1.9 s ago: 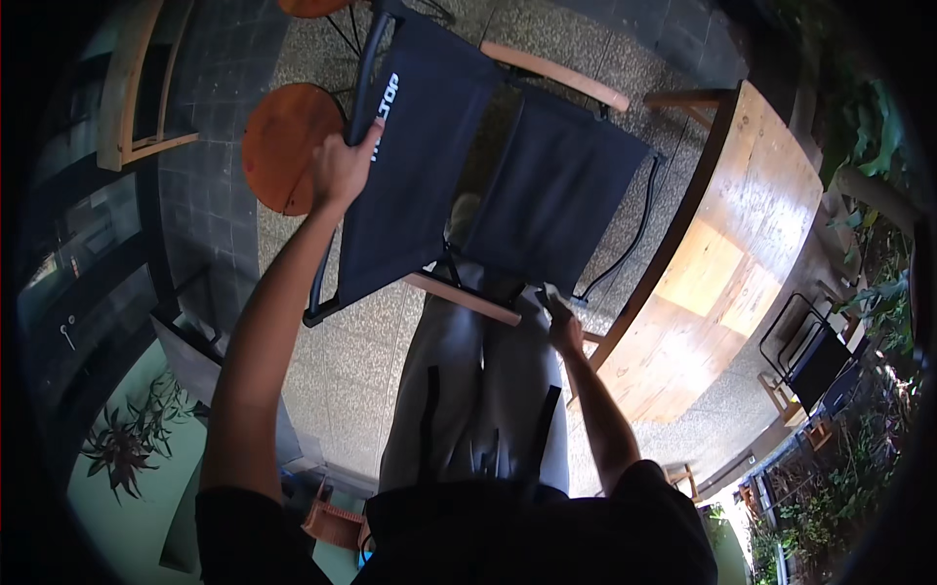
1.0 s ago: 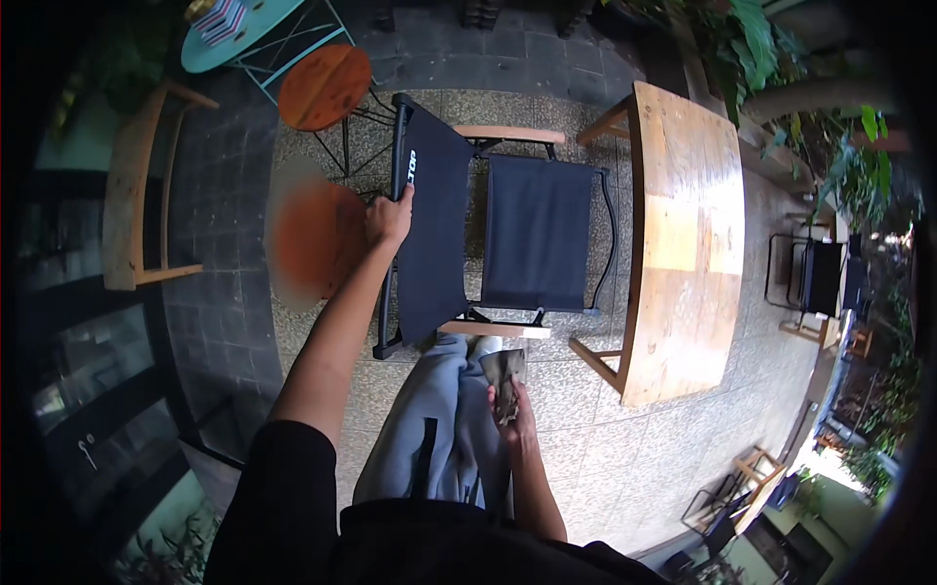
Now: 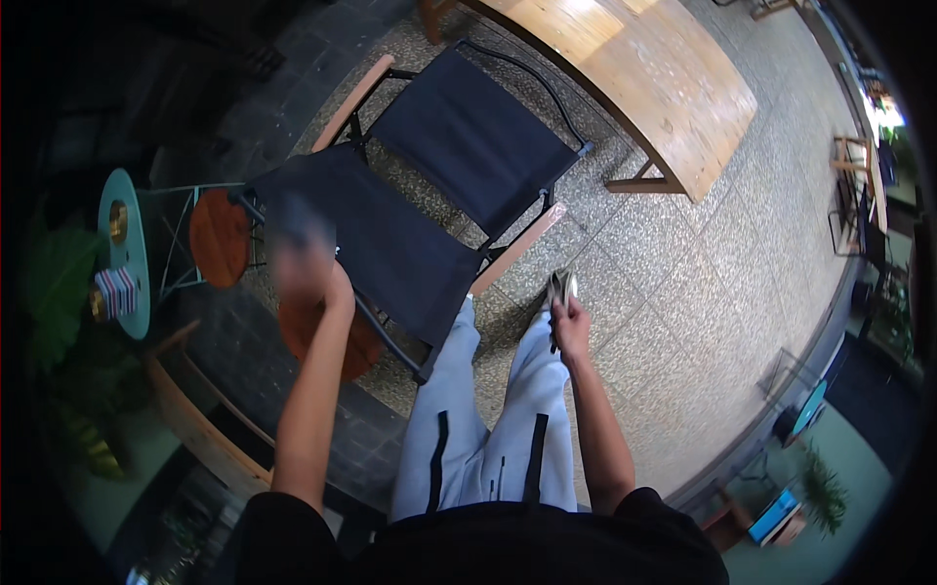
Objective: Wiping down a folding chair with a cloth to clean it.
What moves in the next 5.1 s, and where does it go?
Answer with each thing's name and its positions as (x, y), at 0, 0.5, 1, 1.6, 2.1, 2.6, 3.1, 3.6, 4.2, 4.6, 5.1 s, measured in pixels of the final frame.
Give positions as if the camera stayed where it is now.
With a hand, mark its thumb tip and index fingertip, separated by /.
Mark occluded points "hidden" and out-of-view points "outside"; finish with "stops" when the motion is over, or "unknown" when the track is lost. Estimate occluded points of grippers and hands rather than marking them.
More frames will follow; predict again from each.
grey-beige cleaning cloth: (562, 292) (547, 212) (478, 291) (551, 206) (477, 289) (555, 198) (469, 311) (553, 210) (495, 285) (548, 210) (490, 293)
left hand: (310, 235)/(288, 251) (354, 245)/(361, 254) (353, 239)/(360, 254) (358, 237)/(360, 254) (357, 237)/(360, 256) (363, 237)/(364, 257) (359, 238)/(361, 259) (363, 234)/(362, 256) (361, 238)/(359, 258) (364, 236)/(363, 254) (369, 240)/(366, 258)
right hand: (557, 296)/(552, 297) (532, 228)/(545, 208) (468, 306)/(473, 284) (544, 224)/(548, 203) (467, 305)/(474, 284) (546, 222)/(554, 196) (466, 336)/(468, 312) (536, 218)/(560, 199) (491, 303)/(497, 278) (525, 234)/(539, 209) (488, 305)/(493, 287)

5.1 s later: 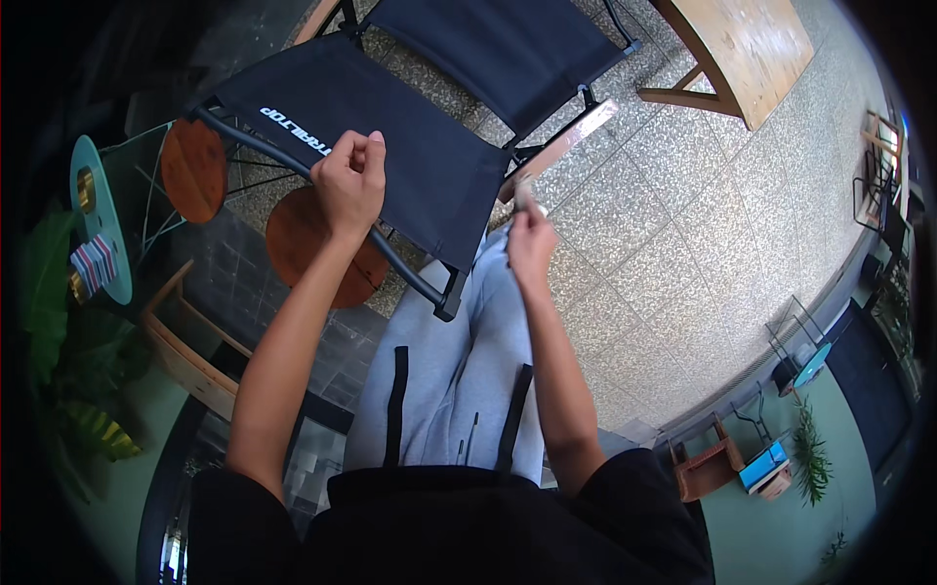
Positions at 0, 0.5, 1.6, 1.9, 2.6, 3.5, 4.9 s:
grey-beige cleaning cloth: (526, 197) (602, 126) (559, 157) (518, 216) (572, 135) (580, 117) (564, 177)
left hand: (376, 133)/(373, 156) (384, 133)/(374, 158) (385, 131)/(377, 156) (396, 132)/(384, 158) (382, 135)/(373, 160) (384, 144)/(377, 163) (398, 162)/(383, 175)
right hand: (523, 212)/(528, 191) (580, 152)/(594, 118) (543, 199)/(547, 157) (519, 249)/(518, 218) (589, 157)/(566, 138) (586, 130)/(577, 127) (577, 173)/(571, 159)

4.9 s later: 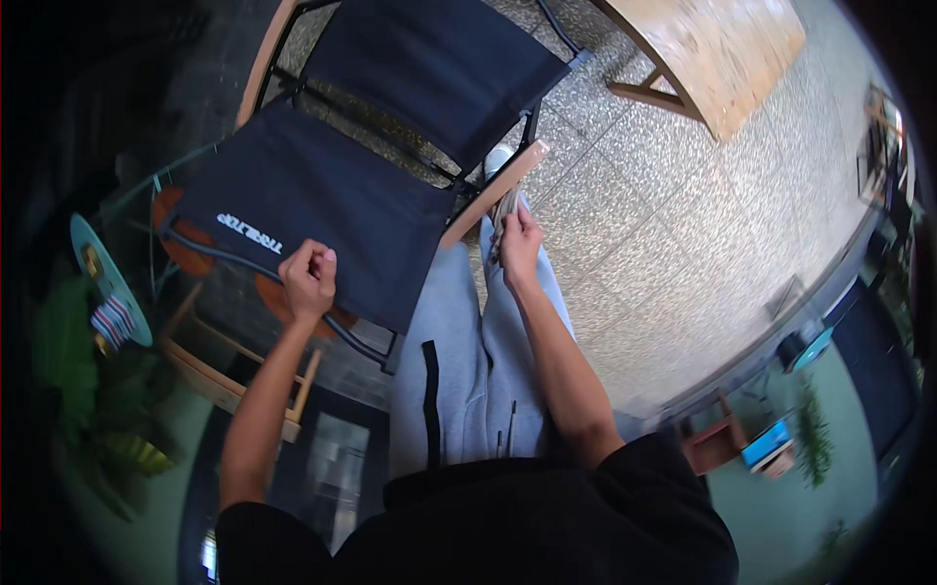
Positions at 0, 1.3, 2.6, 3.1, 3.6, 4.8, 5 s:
grey-beige cleaning cloth: (505, 212) (511, 165) (446, 238) (538, 129) (549, 165) (543, 146) (541, 142)
left hand: (332, 248)/(325, 257) (312, 239)/(317, 248) (309, 232)/(316, 245) (305, 232)/(316, 243) (307, 229)/(316, 243) (312, 231)/(317, 246) (314, 230)/(320, 245)
right hand: (516, 207)/(513, 191) (499, 181)/(518, 157) (440, 249)/(451, 227) (525, 147)/(539, 124) (554, 177)/(575, 159) (539, 152)/(574, 140) (532, 160)/(556, 134)

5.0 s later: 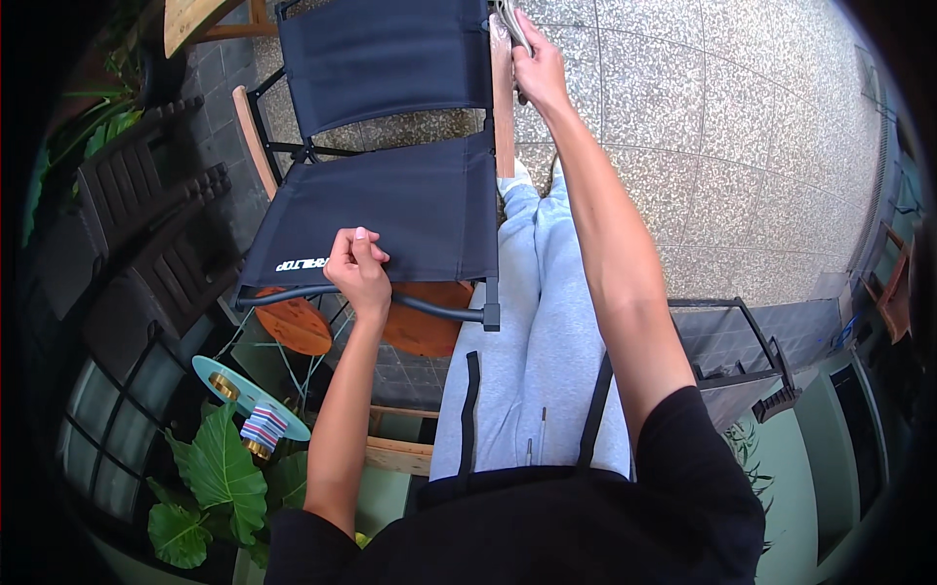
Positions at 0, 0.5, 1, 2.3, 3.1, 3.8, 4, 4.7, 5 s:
grey-beige cleaning cloth: (512, 28) (513, 63) (513, 78) (514, 91) (515, 49) (555, 57) (523, 31) (475, 116) (493, 128)
left hand: (355, 226)/(374, 240) (350, 229)/(369, 243) (356, 226)/(374, 240) (354, 236)/(371, 238) (356, 234)/(370, 240) (363, 236)/(372, 244) (361, 233)/(370, 241) (338, 262)/(324, 279) (328, 264)/(317, 283)
right hand: (520, 46)/(517, 12) (512, 77)/(514, 44) (520, 100)/(512, 62) (522, 123)/(495, 93) (538, 91)/(504, 47) (567, 70)/(547, 34) (545, 66)/(510, 23) (511, 117)/(479, 119) (514, 143)/(515, 145)

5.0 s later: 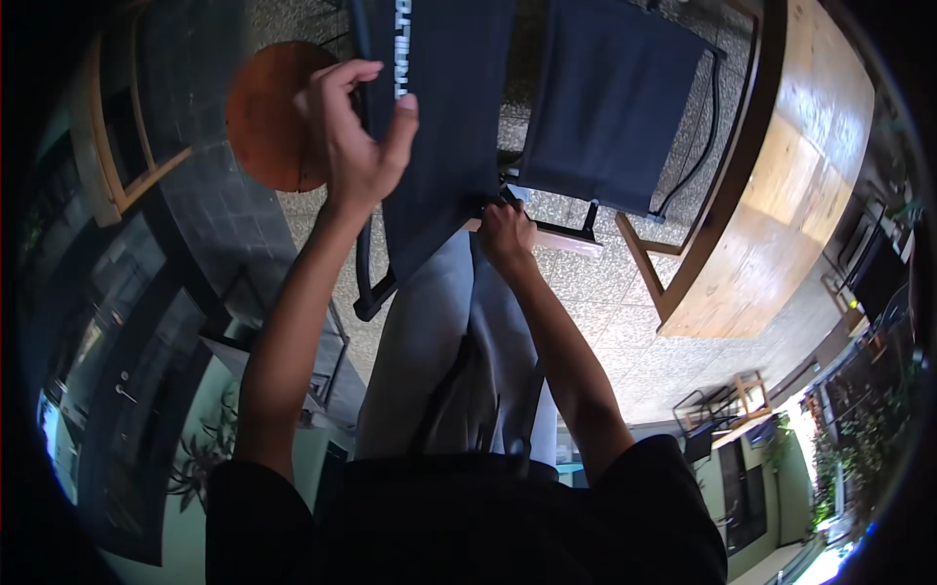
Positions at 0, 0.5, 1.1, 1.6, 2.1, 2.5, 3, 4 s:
grey-beige cleaning cloth: (508, 200) (524, 212) (562, 194) (714, 250) (604, 230) (574, 255) (505, 211) (500, 211)
left hand: (413, 96)/(378, 63) (440, 100)/(419, 69) (542, 183)/(538, 190) (712, 277)/(689, 263) (575, 184)/(559, 187) (542, 240)/(530, 231) (470, 237)/(482, 228) (469, 234)/(480, 225)
right hand: (493, 221)/(490, 217) (533, 228)/(517, 219) (579, 215)/(568, 173) (571, 160)/(528, 147) (619, 184)/(564, 168) (573, 238)/(566, 224) (504, 220)/(503, 216) (516, 227)/(504, 216)

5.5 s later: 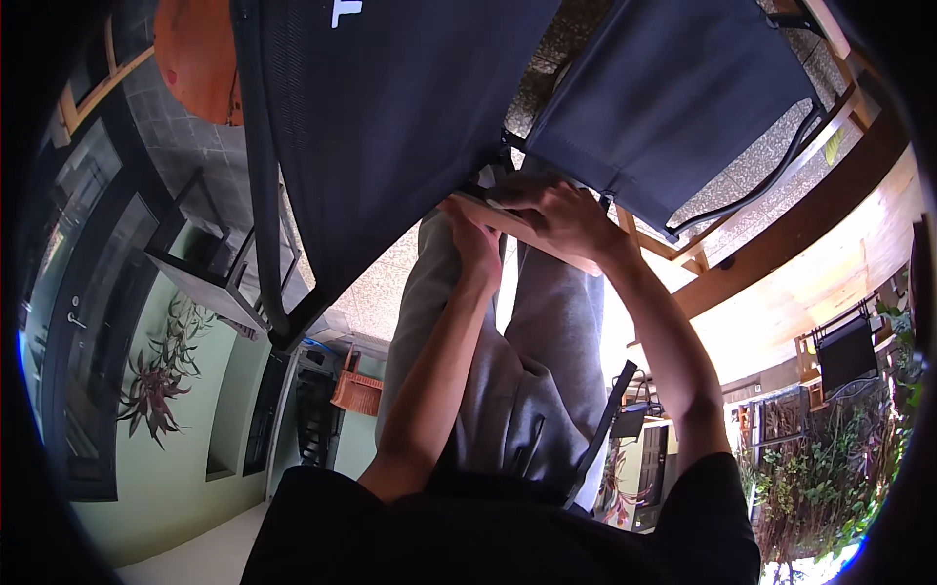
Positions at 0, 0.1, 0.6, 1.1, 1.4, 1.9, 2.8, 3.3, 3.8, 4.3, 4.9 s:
grey-beige cleaning cloth: (512, 192) (534, 199) (525, 194) (540, 206) (581, 218) (581, 225) (633, 246) (613, 237) (613, 215) (608, 226) (609, 218)
right hand: (519, 215)/(496, 198) (538, 223)/(516, 211) (538, 215)/(507, 199) (555, 229)/(531, 214) (588, 232)/(562, 218) (590, 246)/(568, 229) (638, 265)/(617, 247) (614, 247)/(598, 228) (617, 232)/(598, 208) (603, 239)/(600, 218) (609, 237)/(604, 203)

